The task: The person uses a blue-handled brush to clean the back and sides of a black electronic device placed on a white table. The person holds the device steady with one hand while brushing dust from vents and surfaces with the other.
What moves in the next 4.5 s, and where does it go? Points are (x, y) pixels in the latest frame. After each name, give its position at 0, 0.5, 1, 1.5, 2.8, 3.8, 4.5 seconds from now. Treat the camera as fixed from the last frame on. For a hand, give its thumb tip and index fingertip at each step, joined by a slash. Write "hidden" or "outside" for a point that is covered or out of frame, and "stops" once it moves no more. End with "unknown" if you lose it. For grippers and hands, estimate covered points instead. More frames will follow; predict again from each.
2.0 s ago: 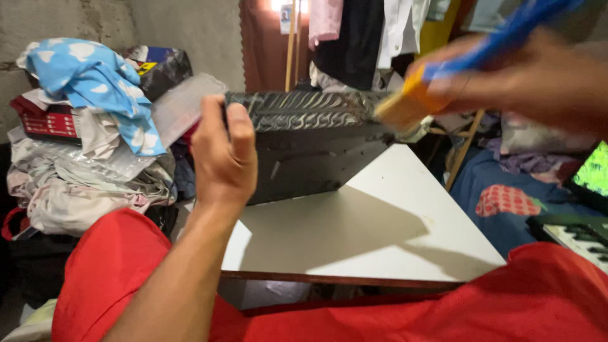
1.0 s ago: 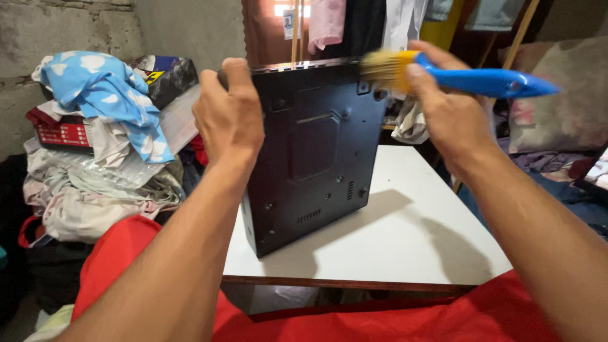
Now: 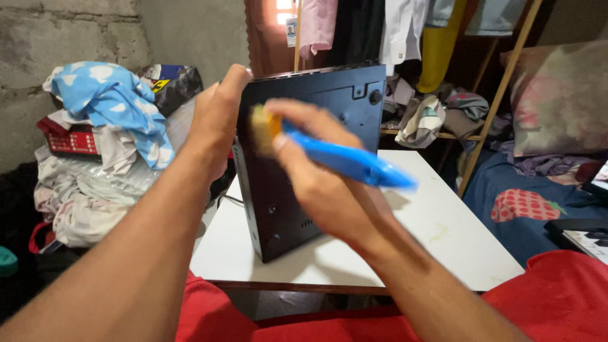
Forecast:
blue-handled paintbrush: (321, 152) (306, 168) (299, 232) (376, 111) (335, 78) (353, 66) (312, 235)
black electronic device: (312, 160) (311, 164) (307, 159) (301, 166) (317, 170) (309, 167) (313, 164)
left hand: (242, 74)/(254, 93) (244, 76)/(260, 95) (237, 75)/(254, 90) (251, 77)/(247, 68) (199, 37)/(215, 45) (233, 76)/(258, 80) (231, 76)/(259, 75)
right hand: (295, 137)/(288, 108) (269, 154)/(253, 126) (261, 217)/(249, 194) (320, 101)/(320, 60) (294, 67)/(299, 30) (302, 33)/(286, 49) (281, 193)/(272, 206)

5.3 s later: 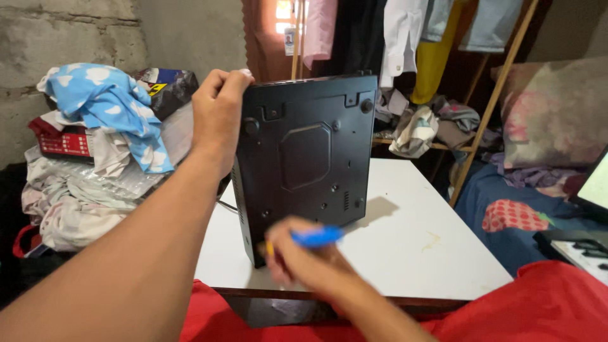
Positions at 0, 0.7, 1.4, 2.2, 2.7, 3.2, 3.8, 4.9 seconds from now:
blue-handled paintbrush: (302, 239) (317, 246) (364, 244) (326, 245) (341, 220) (327, 152) (329, 107) (358, 110)
left hand: (241, 70)/(247, 86) (236, 77)/(244, 85) (238, 79)/(246, 85) (302, 79)/(280, 89) (239, 79)/(240, 89) (237, 75)/(247, 97) (237, 80)/(248, 99) (246, 67)/(237, 99)
right hand: (274, 231)/(269, 245) (299, 243)/(298, 235) (349, 228)/(331, 246) (316, 239)/(305, 233) (320, 209)/(314, 204) (295, 142)/(286, 134) (297, 110)/(285, 100) (318, 95)/(317, 83)

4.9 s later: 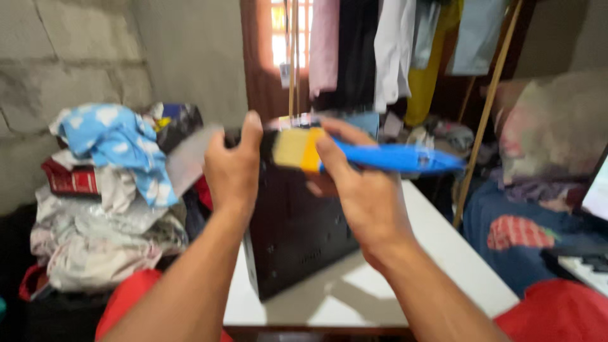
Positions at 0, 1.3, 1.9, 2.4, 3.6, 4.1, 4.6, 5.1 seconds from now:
blue-handled paintbrush: (363, 156) (434, 178) (437, 185) (440, 182) (461, 178) (437, 183) (411, 170) (459, 118)
left hand: (254, 114)/(244, 141) (244, 127)/(236, 154) (242, 125)/(238, 155) (241, 124)/(239, 152) (244, 124)/(241, 149) (245, 121)/(240, 152) (244, 121)/(239, 150) (249, 124)/(242, 149)
right hand: (326, 144)/(322, 130) (411, 157)/(418, 136) (423, 167)/(433, 150) (419, 161)/(404, 159) (451, 154)/(439, 148) (421, 160)/(402, 166) (393, 150)/(381, 137) (424, 111)/(416, 112)

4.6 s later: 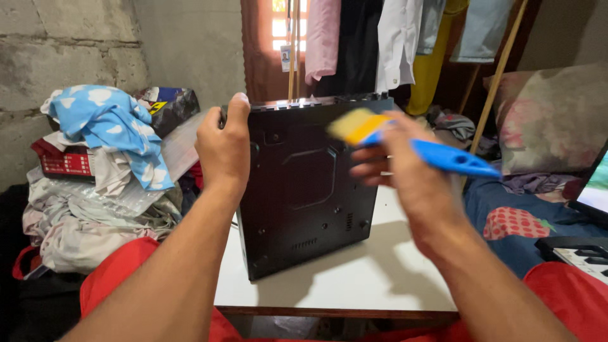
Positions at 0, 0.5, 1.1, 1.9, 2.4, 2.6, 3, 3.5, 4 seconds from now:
blue-handled paintbrush: (410, 147) (463, 92) (414, 55) (370, 28) (378, 25) (360, 12) (374, 54) (428, 63) (372, 73)
right hand: (392, 125)/(381, 113) (426, 84)/(418, 87) (396, 33)/(393, 79) (332, 64)/(330, 55) (345, 56)/(356, 52) (306, 17)/(304, 43) (324, 67)/(323, 81) (378, 56)/(376, 69) (320, 75)/(320, 93)

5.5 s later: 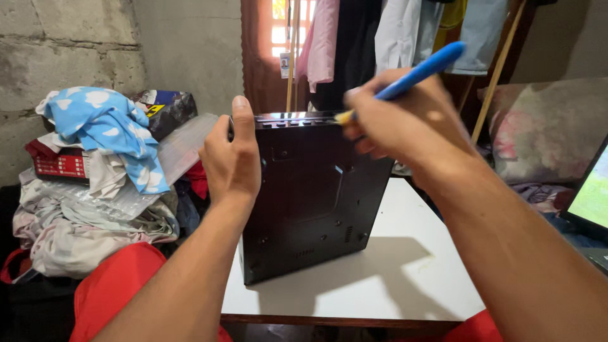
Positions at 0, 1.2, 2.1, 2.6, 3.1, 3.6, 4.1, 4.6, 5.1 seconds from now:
blue-handled paintbrush: (399, 87) (409, 65) (423, 82) (431, 90) (464, 96) (475, 98) (458, 99) (482, 104) (501, 96)
right hand: (348, 89)/(348, 104) (358, 56)/(352, 85) (372, 84)/(356, 102) (378, 90)/(365, 109) (408, 92)/(395, 103) (408, 99)/(393, 111) (397, 95)/(385, 110) (422, 105)/(407, 117) (445, 86)/(418, 102)

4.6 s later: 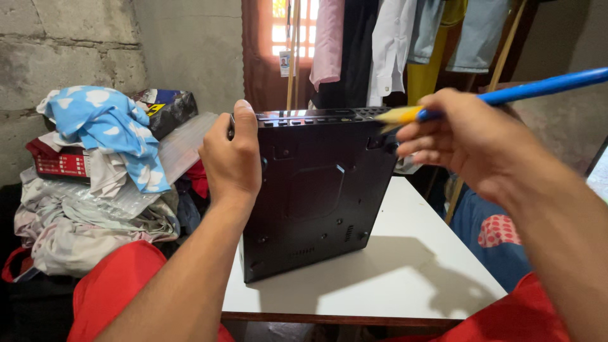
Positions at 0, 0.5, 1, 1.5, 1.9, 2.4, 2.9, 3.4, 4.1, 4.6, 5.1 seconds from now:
blue-handled paintbrush: (486, 99) (506, 91) (449, 158) (453, 156) (445, 170) (458, 161) (481, 123) (456, 161) (426, 200) (453, 193) (426, 190)
right hand: (425, 100)/(410, 112) (449, 81)/(420, 98) (414, 130)/(409, 123) (413, 127)/(392, 137) (402, 149)/(384, 154) (423, 133)/(406, 126) (451, 90)/(444, 75) (423, 133)/(413, 124) (396, 185)/(383, 187) (415, 176)/(404, 172) (390, 160)/(389, 150)

